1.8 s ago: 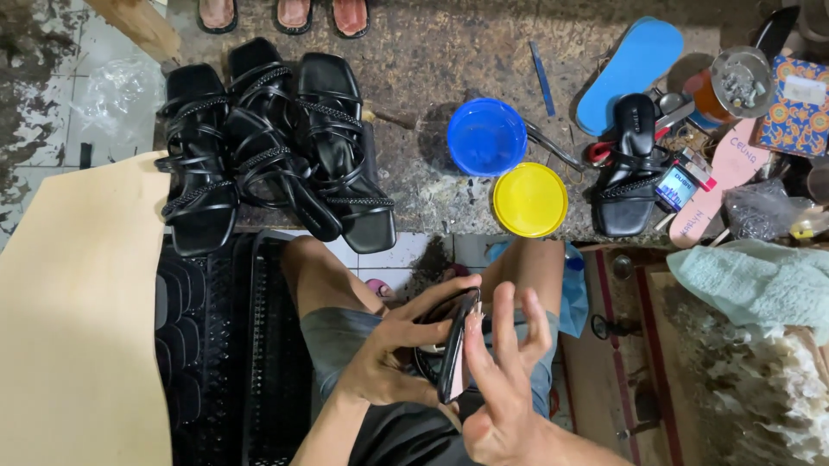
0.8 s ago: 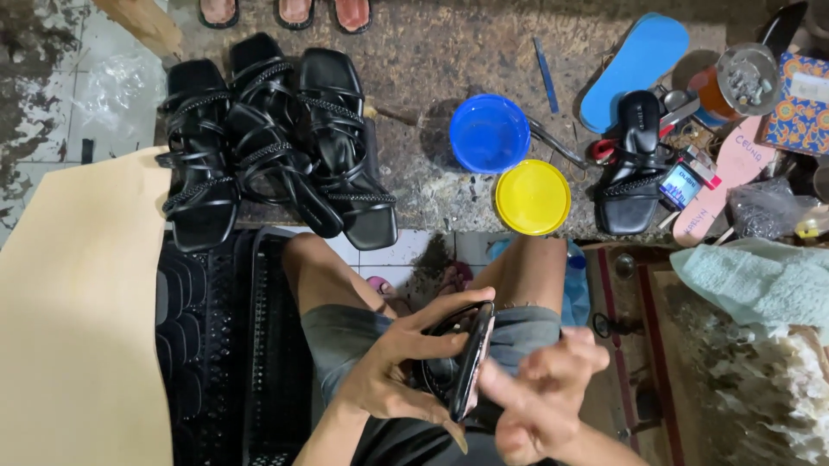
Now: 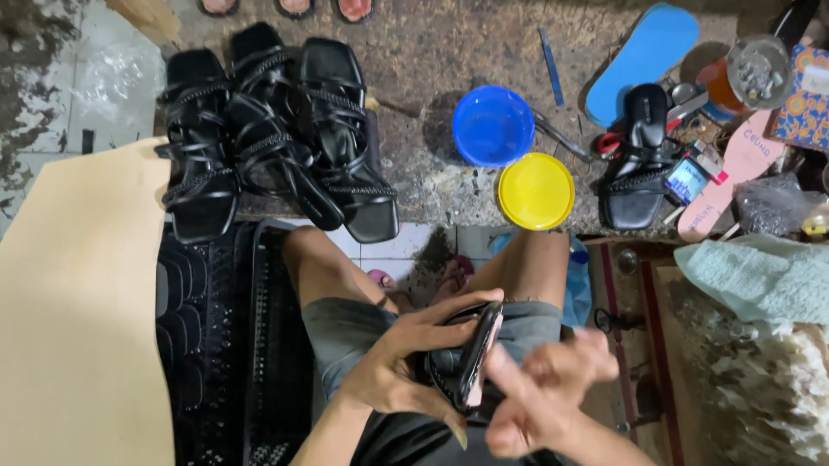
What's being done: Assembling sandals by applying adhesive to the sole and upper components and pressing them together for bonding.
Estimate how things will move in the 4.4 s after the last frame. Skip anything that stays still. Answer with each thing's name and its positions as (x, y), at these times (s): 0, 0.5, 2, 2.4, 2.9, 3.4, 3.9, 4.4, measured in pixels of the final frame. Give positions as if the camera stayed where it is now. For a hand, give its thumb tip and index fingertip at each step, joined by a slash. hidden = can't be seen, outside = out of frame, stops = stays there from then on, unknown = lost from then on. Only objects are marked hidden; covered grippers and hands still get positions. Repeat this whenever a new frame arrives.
black strappy sandal with pink underside: (473, 359) (478, 364) (436, 361) (430, 359) (447, 384) (453, 393) (462, 397) (465, 395)
left hand: (455, 420)/(473, 323) (459, 420)/(484, 322) (407, 326)/(442, 266) (404, 338)/(442, 270) (434, 385)/(470, 302) (448, 392)/(475, 308) (460, 396)/(481, 307) (465, 393)/(484, 303)
right hand: (502, 438)/(483, 356) (496, 438)/(492, 368) (474, 166)/(491, 138) (531, 212)/(496, 202) (497, 411)/(476, 343) (491, 436)/(469, 375) (493, 424)/(498, 351) (497, 445)/(486, 379)

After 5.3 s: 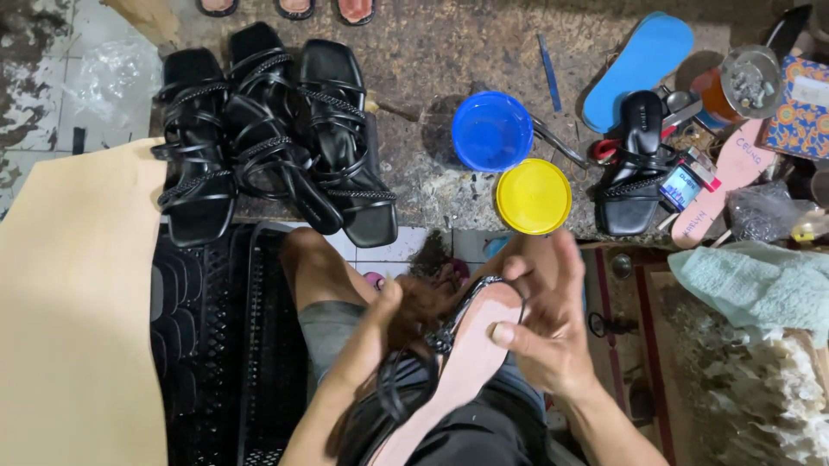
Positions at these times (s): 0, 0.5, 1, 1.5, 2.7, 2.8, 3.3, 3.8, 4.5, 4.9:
black strappy sandal with pink underside: (447, 378) (412, 342) (403, 330) (452, 357) (460, 372) (460, 372) (458, 372) (455, 366) stops
left hand: (396, 284)/(428, 309) (358, 342)/(410, 296) (368, 335)/(399, 308) (404, 366)/(447, 343) (416, 394)/(456, 363) (418, 394)/(457, 359) (413, 393)/(454, 363) (413, 391)/(456, 358) (416, 384)/(453, 347) (415, 377)/(451, 352)
right hand: (497, 333)/(563, 236) (464, 280)/(524, 193) (488, 168)/(496, 160) (516, 376)/(480, 312) (486, 408)/(485, 349) (485, 406)/(484, 344) (483, 404)/(475, 351) (477, 398)/(487, 334) (471, 396)/(476, 336) (469, 420)/(468, 359)

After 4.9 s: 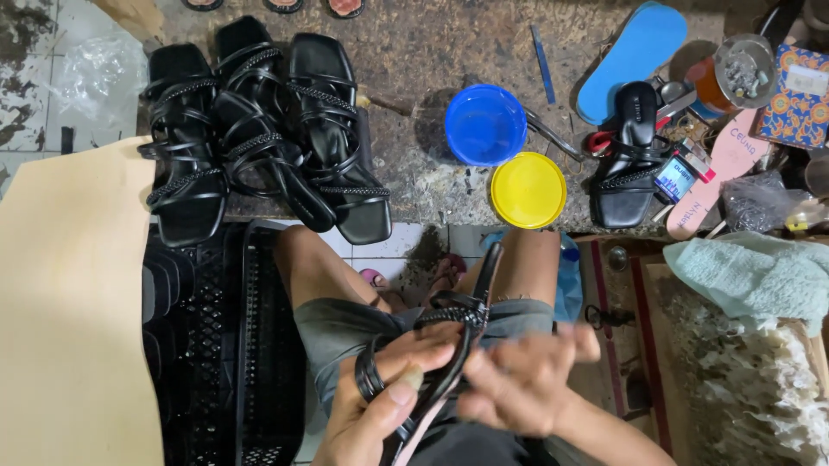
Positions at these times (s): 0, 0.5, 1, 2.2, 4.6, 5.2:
black strappy sandal with pink underside: (453, 362) (439, 353) (412, 334) (452, 356) (436, 305) (418, 295)
left hand: (413, 380)/(449, 352) (404, 357)/(440, 328) (371, 313)/(408, 284) (415, 356)/(458, 330) (401, 316)/(419, 255) (371, 302)/(389, 242)
right hand: (469, 421)/(467, 359) (453, 413)/(451, 351) (468, 157)/(481, 142) (489, 385)/(473, 327) (493, 360)/(503, 312) (499, 187)/(489, 188)

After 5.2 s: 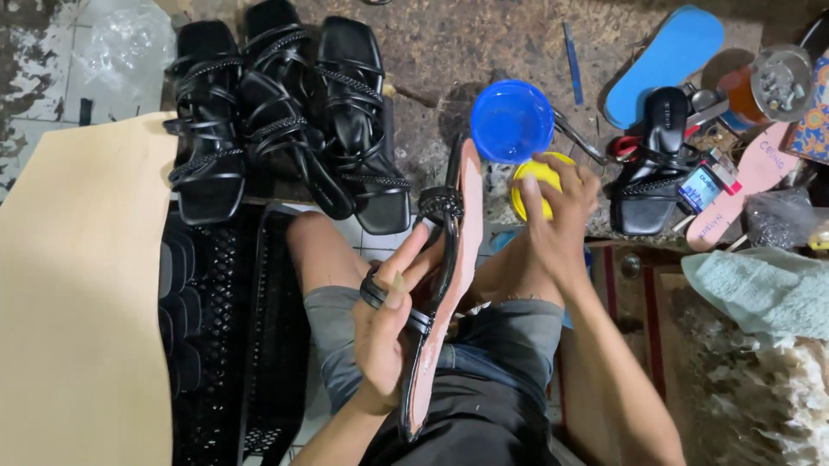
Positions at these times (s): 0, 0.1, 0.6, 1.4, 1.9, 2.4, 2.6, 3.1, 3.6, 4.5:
black strappy sandal with pink underside: (447, 287) (450, 280) (484, 298) (494, 303) (493, 302) (456, 285) (441, 257) (458, 250) (490, 268) (495, 276)
left hand: (401, 291)/(419, 233) (407, 282)/(427, 225) (445, 312)/(463, 240) (456, 315)/(475, 243) (451, 317)/(473, 247) (408, 279)/(439, 236) (392, 260)/(408, 213) (407, 254)/(415, 197) (426, 277)/(438, 212) (440, 255)/(460, 207)
right hand: (529, 184)/(516, 184) (543, 245)/(515, 224) (483, 429)/(460, 363) (499, 450)/(465, 382) (507, 455)/(488, 395) (523, 204)/(535, 174) (494, 147)/(514, 129) (528, 338)/(485, 284) (473, 439)/(464, 352) (459, 454)/(451, 370)

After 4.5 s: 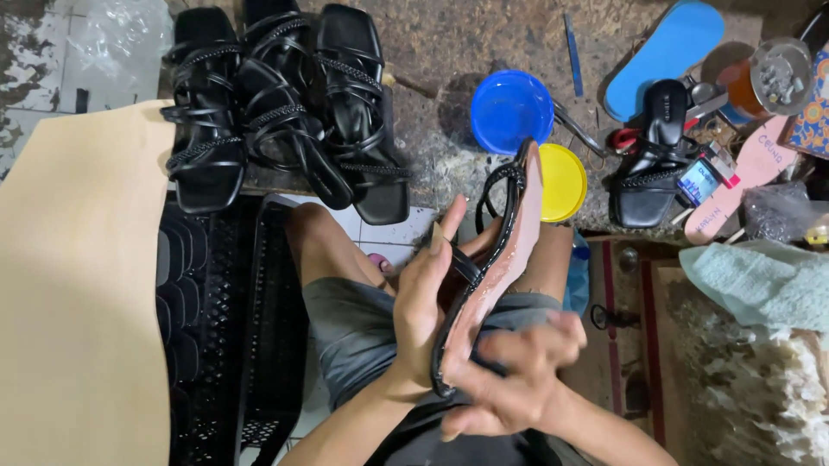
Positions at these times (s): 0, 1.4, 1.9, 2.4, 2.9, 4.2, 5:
black strappy sandal with pink underside: (494, 268) (499, 296) (488, 301) (484, 297) (456, 296) (476, 344) (474, 347)
left hand: (439, 246)/(459, 200) (467, 248)/(495, 233) (467, 249)/(493, 241) (441, 263)/(476, 276) (460, 298)/(442, 226) (470, 376)/(481, 306) (469, 379)/(494, 301)
right hand: (457, 444)/(449, 361) (437, 412)/(439, 350) (431, 393)/(431, 347) (489, 291)/(504, 250) (500, 149)/(510, 133) (534, 394)/(523, 310) (507, 400)/(507, 332)

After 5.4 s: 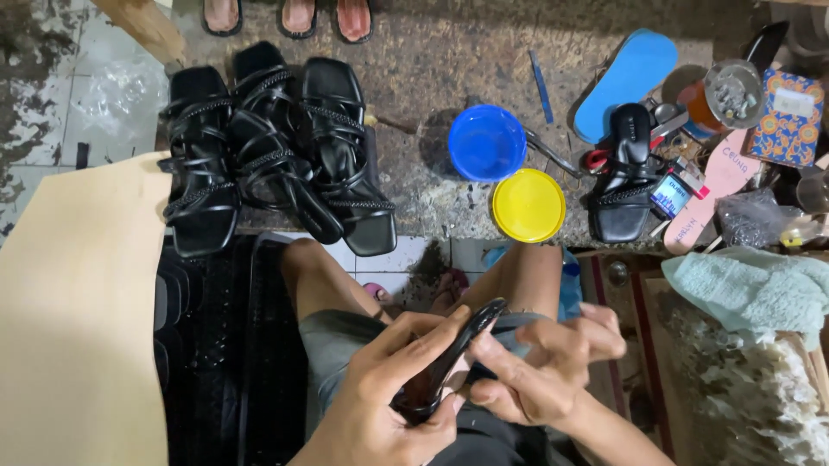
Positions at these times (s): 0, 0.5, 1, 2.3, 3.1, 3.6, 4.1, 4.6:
black strappy sandal with pink underside: (448, 361) (449, 361) (451, 358) (412, 336) (460, 380) (484, 439) (505, 459) (474, 401)
left hand: (449, 391)/(467, 311) (451, 392)/(468, 313) (453, 393)/(473, 308) (388, 305)/(410, 291) (424, 371)/(451, 352) (448, 436)/(436, 460) (476, 463)/outside (437, 383)/(466, 369)
right hand: (485, 399)/(479, 334) (497, 393)/(494, 325) (485, 410)/(474, 342) (465, 172)/(481, 142) (479, 420)/(477, 351) outside/(494, 404) outside/(514, 425) (573, 370)/(582, 325)

